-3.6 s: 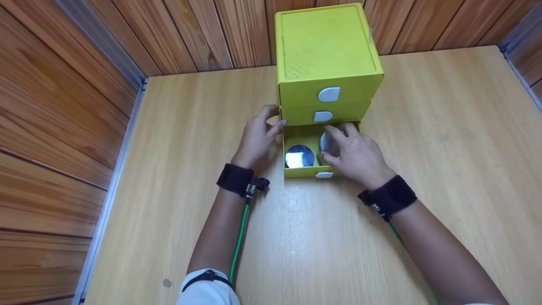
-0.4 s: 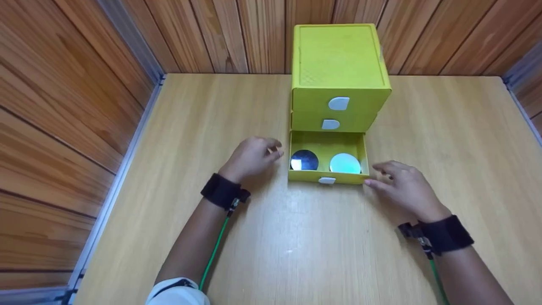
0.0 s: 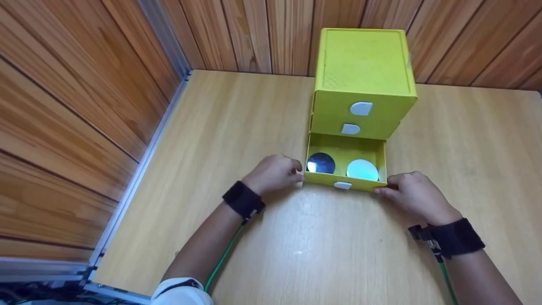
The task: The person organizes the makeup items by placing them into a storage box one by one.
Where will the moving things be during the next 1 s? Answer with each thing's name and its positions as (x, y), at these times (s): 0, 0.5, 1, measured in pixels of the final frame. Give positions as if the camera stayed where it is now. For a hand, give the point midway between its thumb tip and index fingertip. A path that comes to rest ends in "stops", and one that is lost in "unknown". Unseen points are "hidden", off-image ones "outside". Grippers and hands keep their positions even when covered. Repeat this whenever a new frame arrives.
yellow drawer with white handle: (344, 182) (344, 178) (344, 167)
left hand: (306, 178) (309, 177) (311, 166)
right hand: (385, 195) (386, 189) (384, 176)

